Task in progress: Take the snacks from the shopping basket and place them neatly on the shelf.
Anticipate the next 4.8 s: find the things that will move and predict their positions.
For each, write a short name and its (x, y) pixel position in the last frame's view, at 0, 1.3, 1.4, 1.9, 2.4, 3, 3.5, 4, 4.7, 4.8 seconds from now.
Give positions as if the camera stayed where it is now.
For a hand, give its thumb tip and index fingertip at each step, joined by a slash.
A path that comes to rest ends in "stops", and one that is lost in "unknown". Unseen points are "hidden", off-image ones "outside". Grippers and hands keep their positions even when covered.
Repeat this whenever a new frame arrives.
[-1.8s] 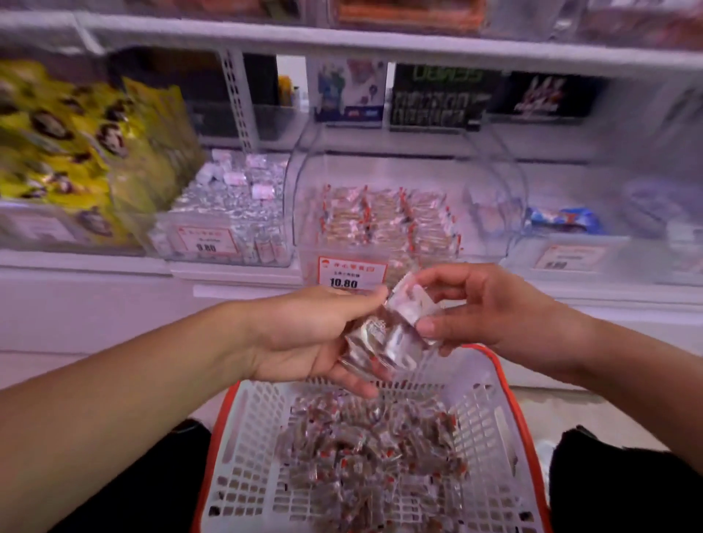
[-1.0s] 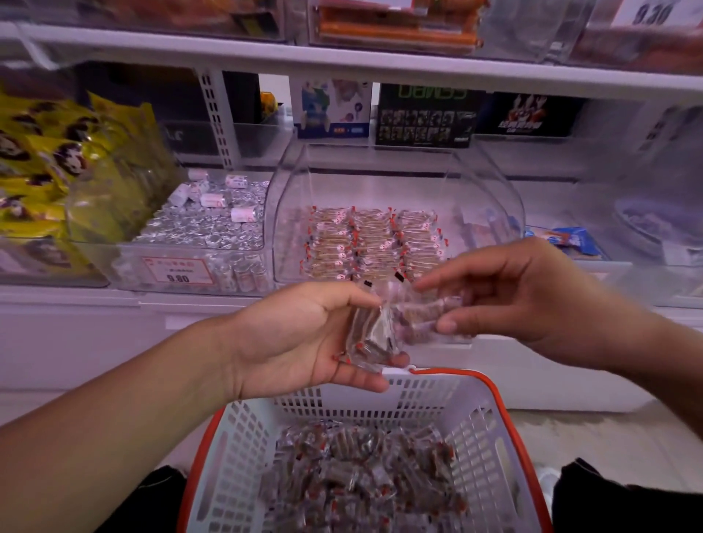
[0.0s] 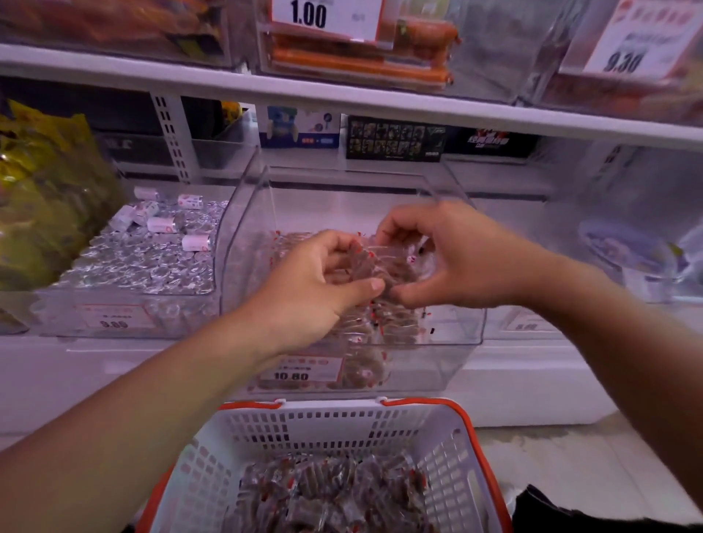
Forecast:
first bunch of clear-wrapped brown snacks: (390, 267) (394, 300) (398, 302) hidden hidden hidden hidden hidden hidden hidden
second bunch of clear-wrapped brown snacks: hidden hidden hidden hidden hidden hidden (346, 484) (363, 382) (358, 345) (351, 352)
left hand: (381, 289)/(376, 255) (362, 298)/(362, 307) (368, 291)/(361, 308) outside (288, 531)/(266, 515) (274, 519)/(265, 518) (315, 501)/(332, 470) (339, 346)/(401, 357) (356, 337)/(391, 339) (374, 341)/(396, 331)
right hand: (387, 300)/(380, 259) (396, 316)/(386, 297) (391, 285)/(388, 285) outside (369, 531)/(397, 483) (369, 529)/outside (397, 507)/(380, 467) (402, 374)/(380, 363) (383, 345)/(375, 309) (374, 355)/(356, 300)

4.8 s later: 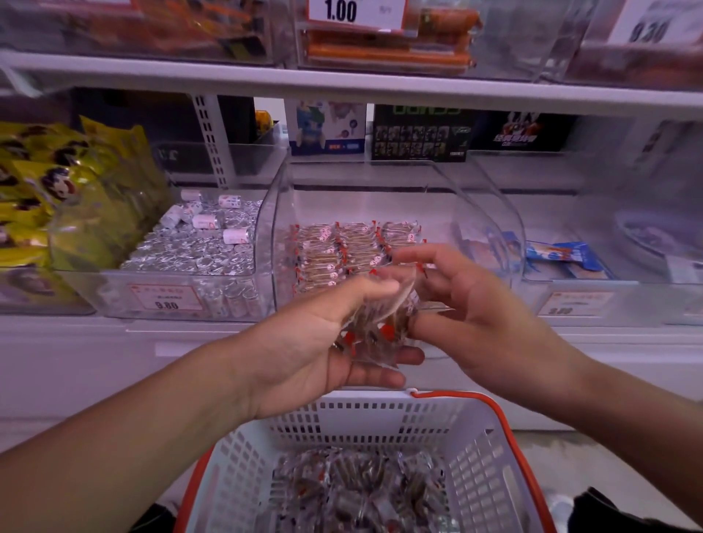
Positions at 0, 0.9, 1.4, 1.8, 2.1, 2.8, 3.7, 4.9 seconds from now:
second bunch of clear-wrapped brown snacks: (382, 316) (448, 267) (461, 262) (450, 296) (445, 300) (436, 309) (466, 220) (422, 272)
left hand: (405, 300)/(425, 298) (395, 271)/(414, 267) (446, 317)/(427, 294) (425, 306)/(402, 286) (407, 304)/(397, 290) (409, 298)/(411, 302) (450, 319)/(435, 295) (425, 317)/(422, 303)
right hand: (405, 321)/(386, 268) (452, 289)/(443, 254) (465, 280)/(444, 252) (445, 305)/(423, 275) unknown

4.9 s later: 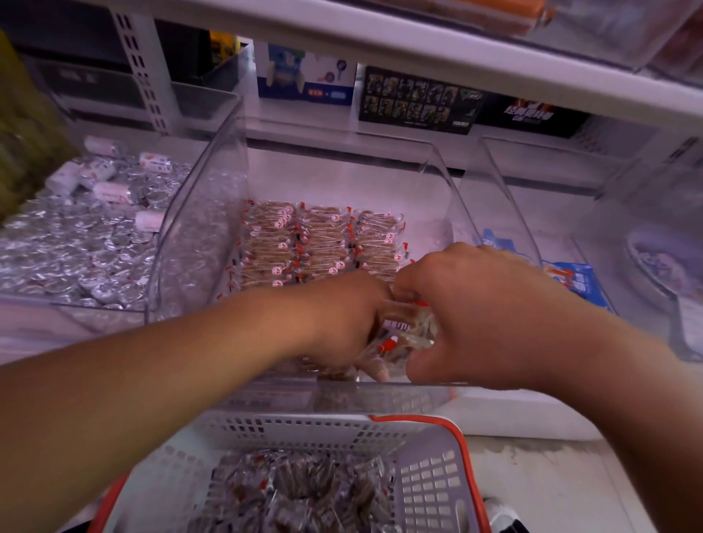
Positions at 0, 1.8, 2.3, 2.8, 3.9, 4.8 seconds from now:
second bunch of clear-wrapped brown snacks: (401, 335) hidden hidden (388, 374) (432, 473) (432, 473)
left hand: (397, 375)/(395, 353) (379, 347)/(364, 327) (365, 372)/(358, 349) (362, 357)/(356, 350) (293, 425)/(292, 435) outside

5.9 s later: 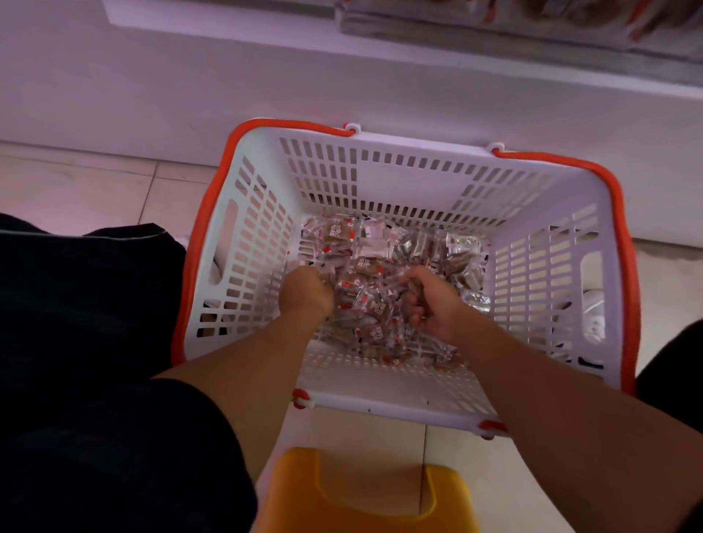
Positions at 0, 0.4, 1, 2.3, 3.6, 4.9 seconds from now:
third bunch of clear-wrapped brown snacks: hidden (402, 302) (357, 287) outside outside hidden
clear plastic bin with 10.80 price tag: (527, 24) (527, 24) (527, 24) outside outside outside
left hand: (321, 286)/(319, 284) (344, 271)/(312, 273) (339, 275)/(355, 276) outside outside unknown
right hand: (403, 278)/(399, 287) (399, 294)/(391, 304) (388, 285)/(381, 276) outside outside (393, 354)/(416, 315)

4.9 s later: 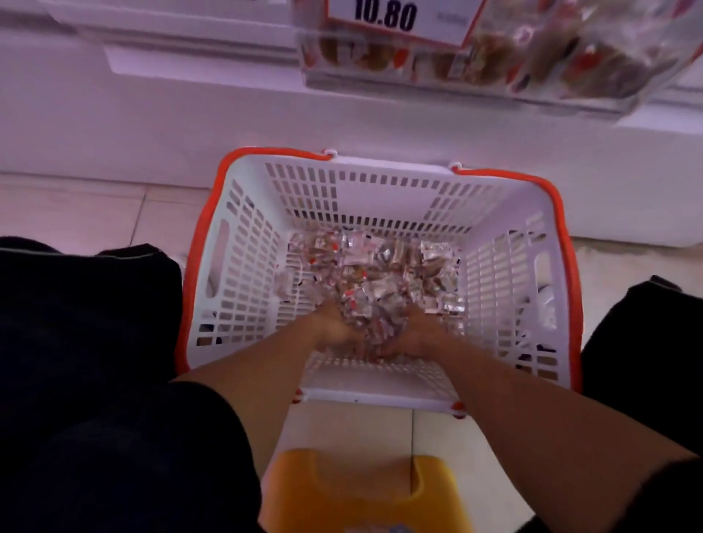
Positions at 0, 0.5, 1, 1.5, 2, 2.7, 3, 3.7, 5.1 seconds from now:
fourth bunch of clear-wrapped brown snacks: hidden (375, 326) (375, 321) (386, 293) (452, 220) (511, 72) (537, 3) outside outside
clear plastic bin with 10.80 price tag: (483, 49) (483, 49) (483, 49) (483, 49) (483, 49) (483, 49) (483, 49) outside (437, 32)
right hand: (378, 354)/(398, 317) (385, 321)/(386, 321) (405, 314)/(404, 321) (408, 298)/(406, 302) (472, 212)/(480, 226) (503, 141)/outside (501, 49)/outside outside unknown

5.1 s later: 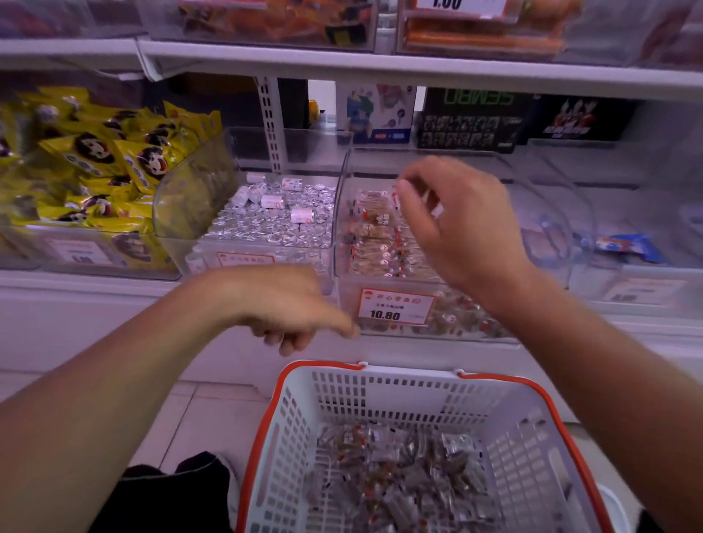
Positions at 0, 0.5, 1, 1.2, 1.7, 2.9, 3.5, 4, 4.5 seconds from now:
fifth bunch of clear-wrapped brown snacks: hidden hidden hidden hidden hidden (399, 504) (443, 388) (456, 333) (450, 307)
left hand: (358, 327)/(300, 354) (371, 523)/(350, 485) (367, 475)/(335, 489) (357, 475)/(347, 484) (354, 506)/(354, 501) (395, 499)/(382, 493) (436, 410)/(467, 403) (456, 413)/(459, 365) (446, 391)/(454, 343)
right hand: (404, 179)/(404, 182) outside (424, 502)/(462, 475) (436, 473)/(447, 480) (431, 499)/(444, 464) outside (468, 409)/(442, 368) (451, 388)/(431, 274) (454, 347)/(445, 241)

